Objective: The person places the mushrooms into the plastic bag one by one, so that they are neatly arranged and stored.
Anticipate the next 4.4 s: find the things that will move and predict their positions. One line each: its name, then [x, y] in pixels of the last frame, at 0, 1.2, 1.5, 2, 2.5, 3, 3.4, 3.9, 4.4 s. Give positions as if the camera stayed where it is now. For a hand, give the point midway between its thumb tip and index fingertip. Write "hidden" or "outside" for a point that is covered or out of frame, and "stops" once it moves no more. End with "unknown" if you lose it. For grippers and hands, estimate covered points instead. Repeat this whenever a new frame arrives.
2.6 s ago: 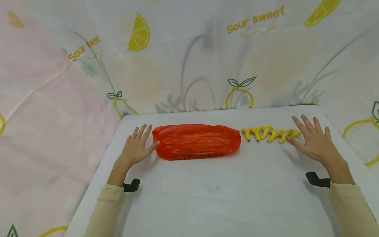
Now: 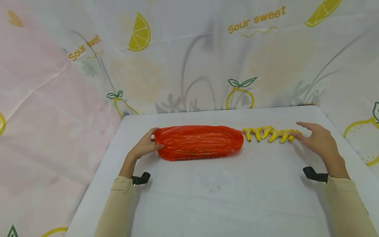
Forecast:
yellow mushroom: [293, 136] [293, 136] [293, 136] [294, 132] [283, 128] [266, 126] [252, 123] [239, 124] [226, 127]
right hand: [293, 130] [297, 134] [298, 135] [300, 132] [287, 127] [269, 125] [255, 123] [242, 122] [229, 125]

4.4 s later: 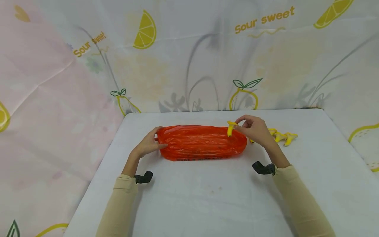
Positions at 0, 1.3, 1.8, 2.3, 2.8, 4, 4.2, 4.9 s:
yellow mushroom: [230, 128] [200, 132] [191, 133] [181, 135] [175, 138] [174, 141] stops
right hand: [233, 126] [200, 131] [191, 132] [181, 134] [174, 136] [177, 137] [181, 136] [199, 134]

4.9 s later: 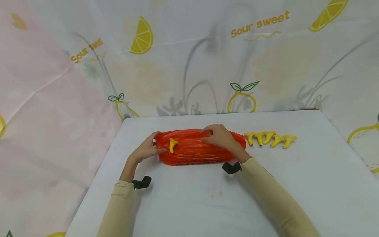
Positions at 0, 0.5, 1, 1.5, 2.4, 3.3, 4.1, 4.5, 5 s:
right hand: [198, 137] [210, 134] [223, 130] [236, 129] [257, 130] [272, 133] [281, 135] [283, 136] [285, 137]

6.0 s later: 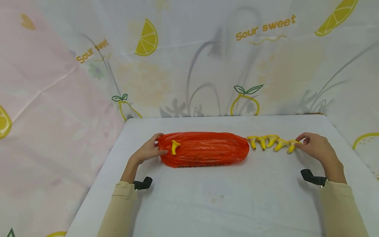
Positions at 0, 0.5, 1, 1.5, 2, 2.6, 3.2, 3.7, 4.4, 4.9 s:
yellow mushroom: [293, 145] [293, 144] [289, 139] [275, 133] [260, 130] [249, 130] [236, 130] [227, 131] [214, 136] [206, 139]
right hand: [294, 143] [295, 142] [289, 137] [277, 131] [262, 129] [250, 129] [238, 129] [228, 129] [214, 133] [206, 137]

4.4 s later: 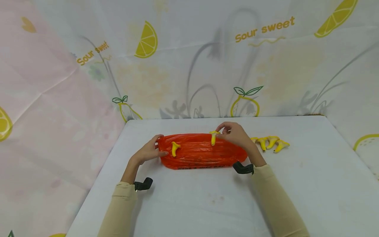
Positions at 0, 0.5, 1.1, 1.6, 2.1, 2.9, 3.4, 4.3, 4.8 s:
yellow mushroom: [214, 137] [206, 141] [196, 144] [189, 145] [185, 146] stops
right hand: [214, 135] [205, 139] [195, 142] [188, 143] [184, 144] [180, 145] [186, 143] [208, 141] [221, 138]

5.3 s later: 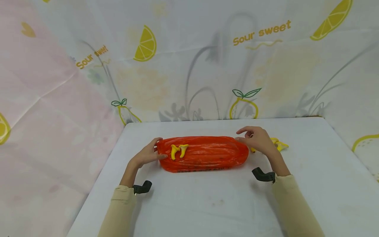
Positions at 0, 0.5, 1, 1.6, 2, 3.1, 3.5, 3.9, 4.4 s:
right hand: [234, 137] [246, 137] [256, 137] [269, 139] [274, 142] [282, 146] [284, 147] [285, 144] [281, 138]

